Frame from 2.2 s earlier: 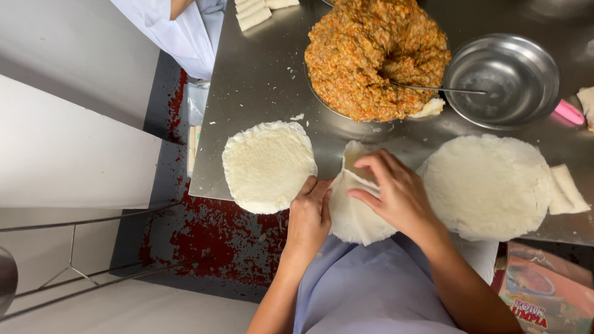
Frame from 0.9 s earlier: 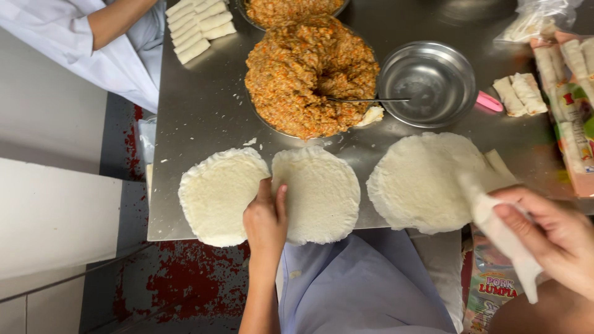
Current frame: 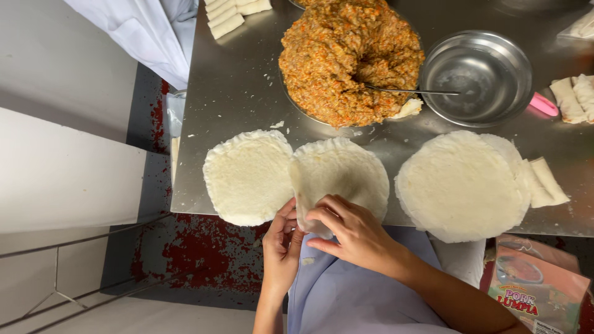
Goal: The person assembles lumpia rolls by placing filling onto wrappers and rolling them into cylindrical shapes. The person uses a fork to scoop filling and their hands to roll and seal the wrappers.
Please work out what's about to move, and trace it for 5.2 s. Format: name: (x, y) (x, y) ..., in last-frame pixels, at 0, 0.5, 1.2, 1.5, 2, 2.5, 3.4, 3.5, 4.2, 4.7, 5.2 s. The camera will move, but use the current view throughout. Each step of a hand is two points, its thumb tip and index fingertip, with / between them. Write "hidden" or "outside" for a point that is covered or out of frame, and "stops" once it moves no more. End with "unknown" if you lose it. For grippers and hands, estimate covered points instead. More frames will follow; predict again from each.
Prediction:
thin round lumpia wrapper: (340, 184) (337, 180) (338, 179) (338, 177) (335, 177) (346, 176) (342, 189) (342, 190) (333, 199) (338, 201) (328, 202)
left hand: (305, 225)/(297, 198) (299, 223)/(293, 200) (308, 220)/(292, 197) (316, 212)/(298, 194) (302, 202)/(302, 200) (316, 204)/(308, 199) (308, 197)/(306, 192) (313, 194)/(307, 185) (308, 195)/(309, 193) (301, 181)/(298, 181) (304, 185)/(293, 178)
right hand: (313, 239)/(315, 218) (313, 219)/(311, 205) (316, 215)/(318, 210) (318, 213)/(326, 210) (324, 202)/(327, 195) (330, 195)/(323, 189) (345, 181)/(332, 175) (339, 187)/(326, 180) (316, 187)/(328, 159) (338, 170)/(340, 160) (330, 180)/(330, 176)

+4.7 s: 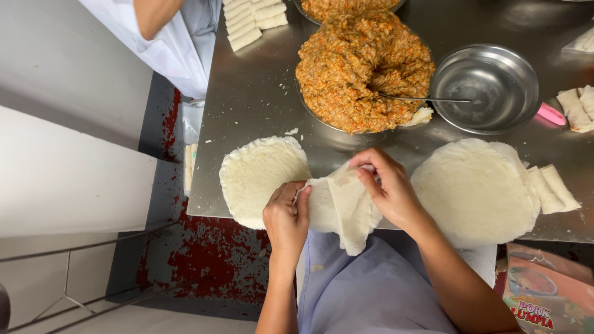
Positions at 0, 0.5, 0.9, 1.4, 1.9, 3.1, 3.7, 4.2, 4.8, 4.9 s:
thin round lumpia wrapper: (347, 204) (338, 205) (351, 200) (423, 185) (415, 197) outside (586, 235) (549, 220) (438, 199) (445, 163)
thin round lumpia wrapper: (317, 209) (314, 212) (321, 211) (348, 202) (368, 213) (471, 194) (464, 197) (289, 180) (259, 176) (259, 176)
stack of peeled lumpia wrappers: (474, 192) (474, 192) (474, 192) (474, 192) (474, 192) (473, 193) (467, 195) (292, 177) (262, 175) (262, 175)
left hand: (311, 185)/(308, 184) (314, 188)/(303, 181) (310, 182)/(308, 186) (315, 179)/(313, 182) (375, 174)/(361, 162) (454, 173)/(435, 141) (458, 182)/(456, 155) (270, 161)/(272, 146) (416, 189)/(415, 171) (403, 175)/(406, 163)
right hand: (348, 174)/(350, 164) (340, 183)/(339, 179) (354, 170)/(357, 164) (437, 143)/(437, 144) (428, 175)/(428, 176) outside outside (589, 222)/(582, 193) (468, 187)/(463, 150) (479, 178)/(486, 144)

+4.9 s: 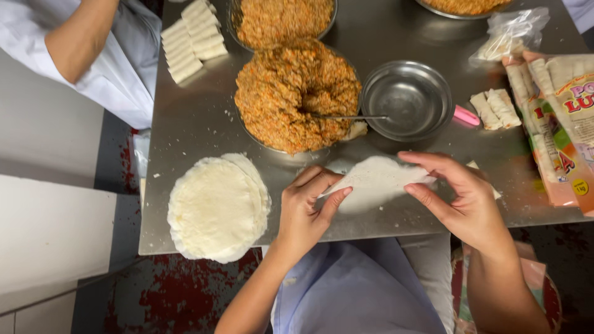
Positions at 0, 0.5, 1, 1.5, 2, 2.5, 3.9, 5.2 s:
thin round lumpia wrapper: (376, 183) (358, 196) (361, 201) (356, 203) (355, 201) stops
metal fork: (347, 117) (347, 117) (347, 117) (347, 117) (347, 117) (325, 120) (331, 98) (395, 213)
portion of orange meat filling: hidden hidden hidden hidden hidden hidden (304, 98) (352, 219)
left hand: (344, 197)/(345, 186) (328, 232)/(335, 220) (336, 235)/(330, 213) (328, 205)/(324, 184) (326, 201)/(324, 183) (323, 198)/(321, 181) (321, 198)/(319, 184) (346, 251)/(347, 239)
right hand: (408, 192)/(407, 161) (393, 231)/(386, 225) (389, 157)/(395, 136) (344, 190)/(339, 158) (357, 183)/(362, 150) (342, 127)/(338, 115) (341, 106)/(344, 99) (421, 223)/(408, 211)

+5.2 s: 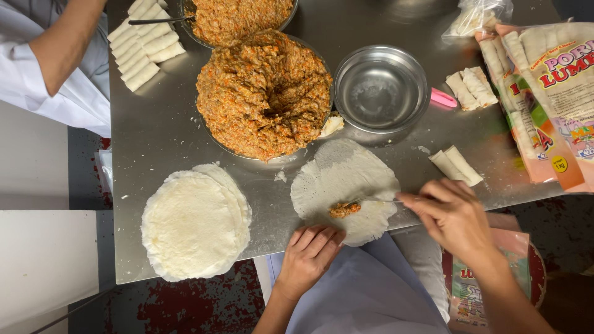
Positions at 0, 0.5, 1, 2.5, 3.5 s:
thin round lumpia wrapper: (345, 192) (348, 191) (345, 186) (342, 179) (342, 176)
metal fork: (388, 199) (388, 201) (301, 113) (320, 110) (320, 110)
portion of orange meat filling: (344, 210) (345, 208) hidden (342, 194) hidden
left hand: (341, 244)/(342, 232) (342, 243)/(341, 235) (339, 203)/(335, 203) (324, 215)/(319, 192) (337, 210)/(345, 195)
right hand: (415, 207)/(401, 197) (417, 203)/(414, 194) (324, 129)/(312, 114) (363, 213)/(363, 180) (354, 195)/(350, 186)

